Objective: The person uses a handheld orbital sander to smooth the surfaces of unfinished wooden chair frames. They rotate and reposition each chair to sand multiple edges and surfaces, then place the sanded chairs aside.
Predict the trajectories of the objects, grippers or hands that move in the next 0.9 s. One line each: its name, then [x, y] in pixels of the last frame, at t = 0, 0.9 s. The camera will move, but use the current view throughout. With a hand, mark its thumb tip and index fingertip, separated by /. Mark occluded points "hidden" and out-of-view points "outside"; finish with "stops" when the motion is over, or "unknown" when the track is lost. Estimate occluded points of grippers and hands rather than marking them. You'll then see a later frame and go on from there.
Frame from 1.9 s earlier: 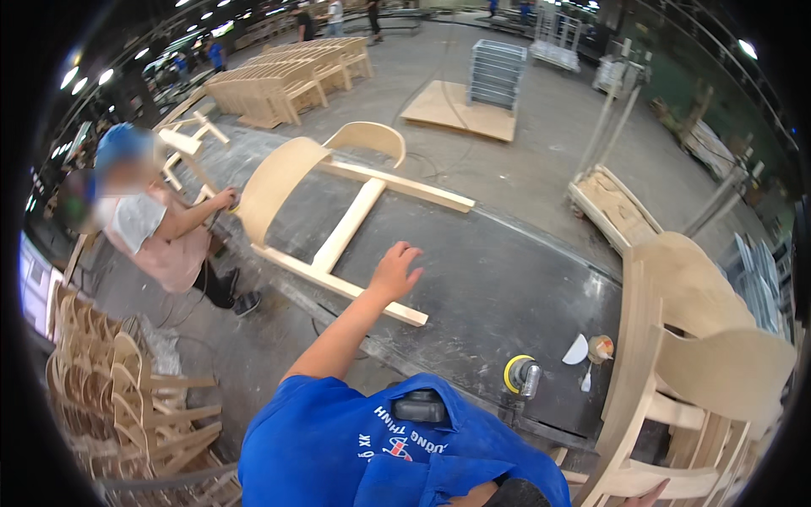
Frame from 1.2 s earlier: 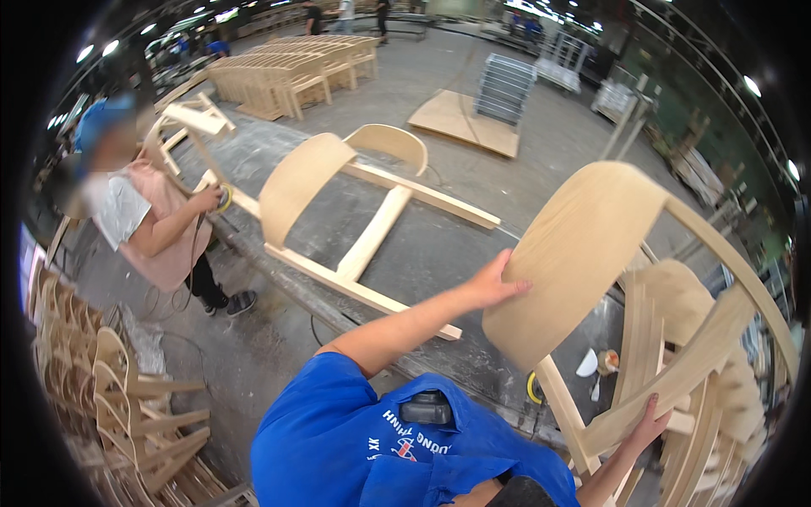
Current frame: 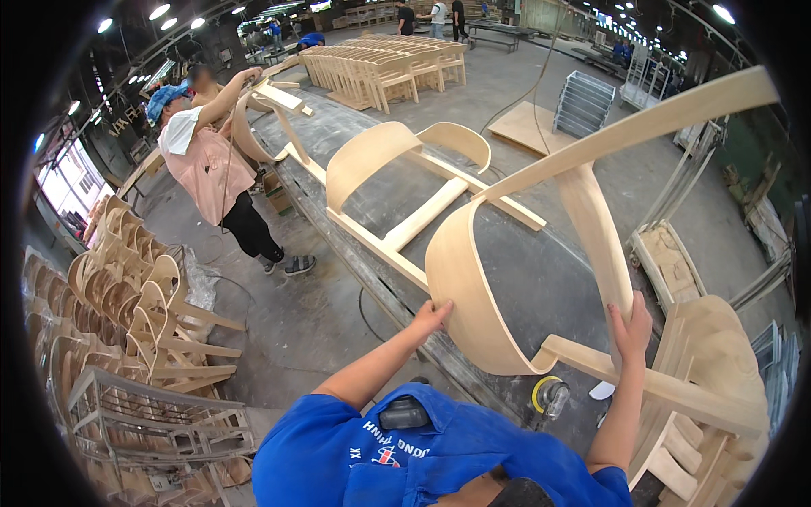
wooden chair frame with curved backrest: [601, 247] [558, 237]
left hand: [451, 301]/[445, 305] [439, 278]/[405, 266]
right hand: [612, 305]/[626, 300] [596, 289]/[607, 277]

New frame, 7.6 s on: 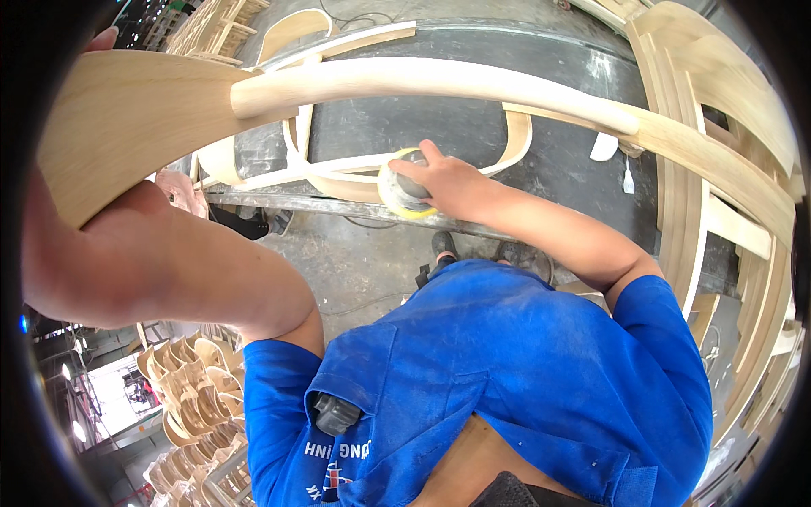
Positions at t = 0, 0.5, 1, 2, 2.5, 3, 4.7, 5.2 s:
wooden chair frame with curved backrest: hidden [438, 76] [449, 74] [480, 61] [518, 56] [513, 49] [489, 50] [466, 36]
orbital sander with yellow pad: [408, 183] [403, 183] [381, 181] [306, 173] [285, 150] [334, 178] [449, 171] [548, 168]
right hand: [430, 193]/[389, 166] [423, 195]/[382, 169] [402, 190]/[356, 168] [318, 171]/[280, 164] [294, 146]/[264, 133] [341, 186]/[301, 173] [464, 189]/[440, 151] [554, 181]/[557, 140]

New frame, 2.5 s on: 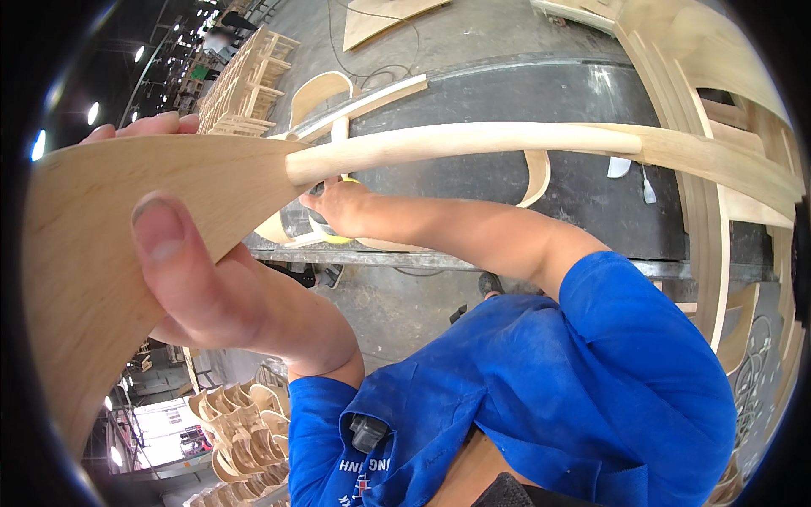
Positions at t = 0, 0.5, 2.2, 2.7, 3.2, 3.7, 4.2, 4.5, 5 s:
wooden chair frame with curved backrest: [456, 138] [456, 131] [472, 109] [446, 105] [404, 105] [399, 144] [378, 105] [460, 91] [458, 128]
orbital sander with yellow pad: [326, 213] [371, 235] [473, 217] [567, 198] [605, 226] [601, 225] [595, 235] stops
left hand: [144, 186]/[102, 136] [147, 158]/[115, 115] [136, 83]/[155, 67] [170, 70]/[173, 65] [259, 9]/[225, 7] outside [461, 39]/outside [356, 217]/[310, 198] [354, 240]/[339, 235]
right hand: [333, 209]/[306, 199] [379, 242]/[343, 233] [490, 231]/[463, 199] [577, 208]/[572, 167] [610, 237]/[610, 202] [605, 232]/[606, 196] [494, 106]/[483, 59] [473, 119]/[466, 74] [460, 150]/[455, 104]

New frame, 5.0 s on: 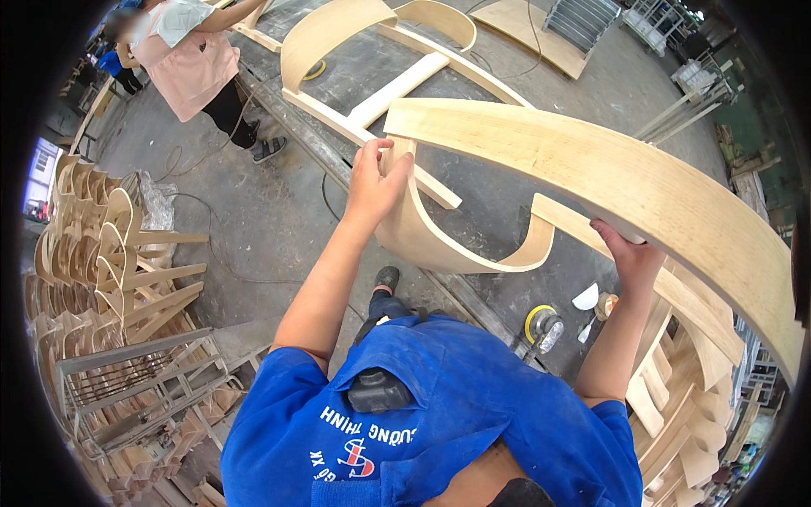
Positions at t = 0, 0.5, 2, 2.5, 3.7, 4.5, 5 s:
wooden chair frame with curved backrest: [608, 213] [618, 220] [721, 235] [714, 225] [652, 204] [554, 324] [478, 230]
left hand: [406, 163]/[387, 140] [402, 254]/[399, 234] [705, 169]/[740, 91] [678, 150]/[717, 84] [445, 72]/outside [252, 162]/[168, 89] [267, 156]/[196, 85]
right hand: [593, 223]/[622, 202] [606, 236]/[630, 214] [574, 188]/[560, 181] [543, 319]/[568, 304] [676, 366]/[755, 360] [588, 447]/[688, 430] [615, 427]/[693, 432]

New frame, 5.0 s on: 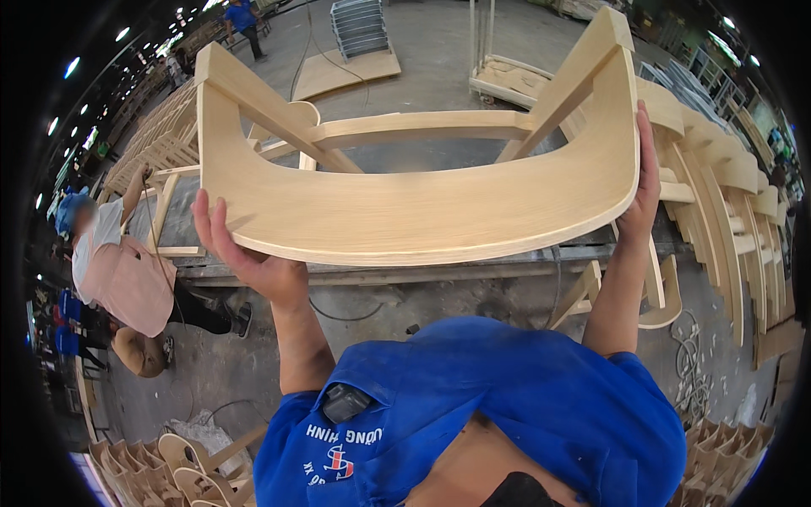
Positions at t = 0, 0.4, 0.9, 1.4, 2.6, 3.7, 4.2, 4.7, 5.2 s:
wooden chair frame with curved backrest: [418, 125] [399, 114] [430, 100] [446, 95] [430, 124] [384, 126] [404, 92] [432, 83] [402, 117]
orbital sander with yellow pad: [546, 225] [546, 225] [546, 225] [540, 225] [681, 233] [465, 292] [136, 373] [162, 319] [548, 208]
left hand: [293, 211]/[220, 196] [288, 192]/[249, 178] [324, 153]/[336, 134] [314, 144]/[335, 125] [324, 151]/[317, 136] [374, 149]/[314, 148] [404, 143]/[366, 116] [397, 133]/[376, 103] [362, 134]/[313, 133]
right hand: [604, 161]/[638, 109] [609, 145]/[622, 102] [551, 164]/[560, 145] [535, 228]/[545, 203] [645, 231]/[656, 153] [585, 291]/[503, 202] [339, 281]/[214, 258] [322, 255]/[225, 220] [595, 241]/[554, 138]

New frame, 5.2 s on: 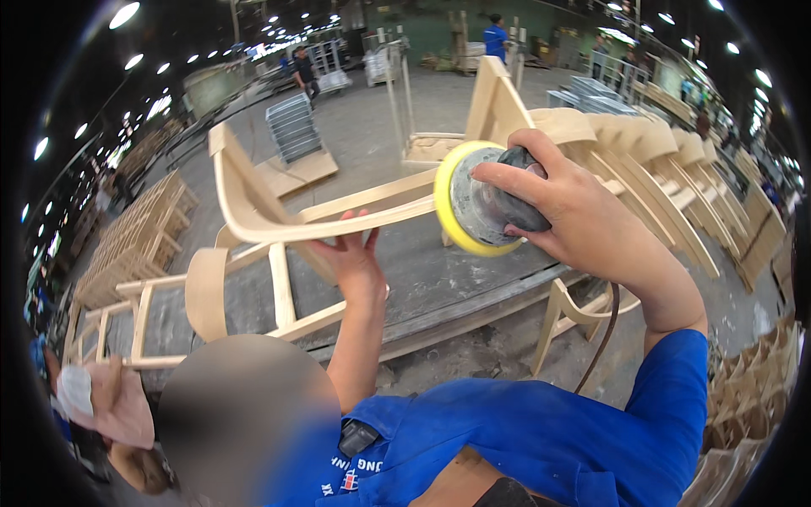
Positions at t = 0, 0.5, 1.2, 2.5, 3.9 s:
wooden chair frame with curved backrest: [374, 198] [389, 188] [404, 168] [382, 168] [400, 143]
orbital sander with yellow pad: [488, 198] [573, 161] [534, 183] [502, 257] [502, 257]
left hand: [350, 214]/[303, 223] [326, 224]/[307, 224] [273, 192]/[275, 186] [278, 159]/[263, 156] [339, 189]/[315, 167]
right hand: [530, 228]/[482, 173] [586, 181]/[574, 127] [535, 202]/[541, 169] [479, 234]/[477, 206] [547, 58]/[545, 52]

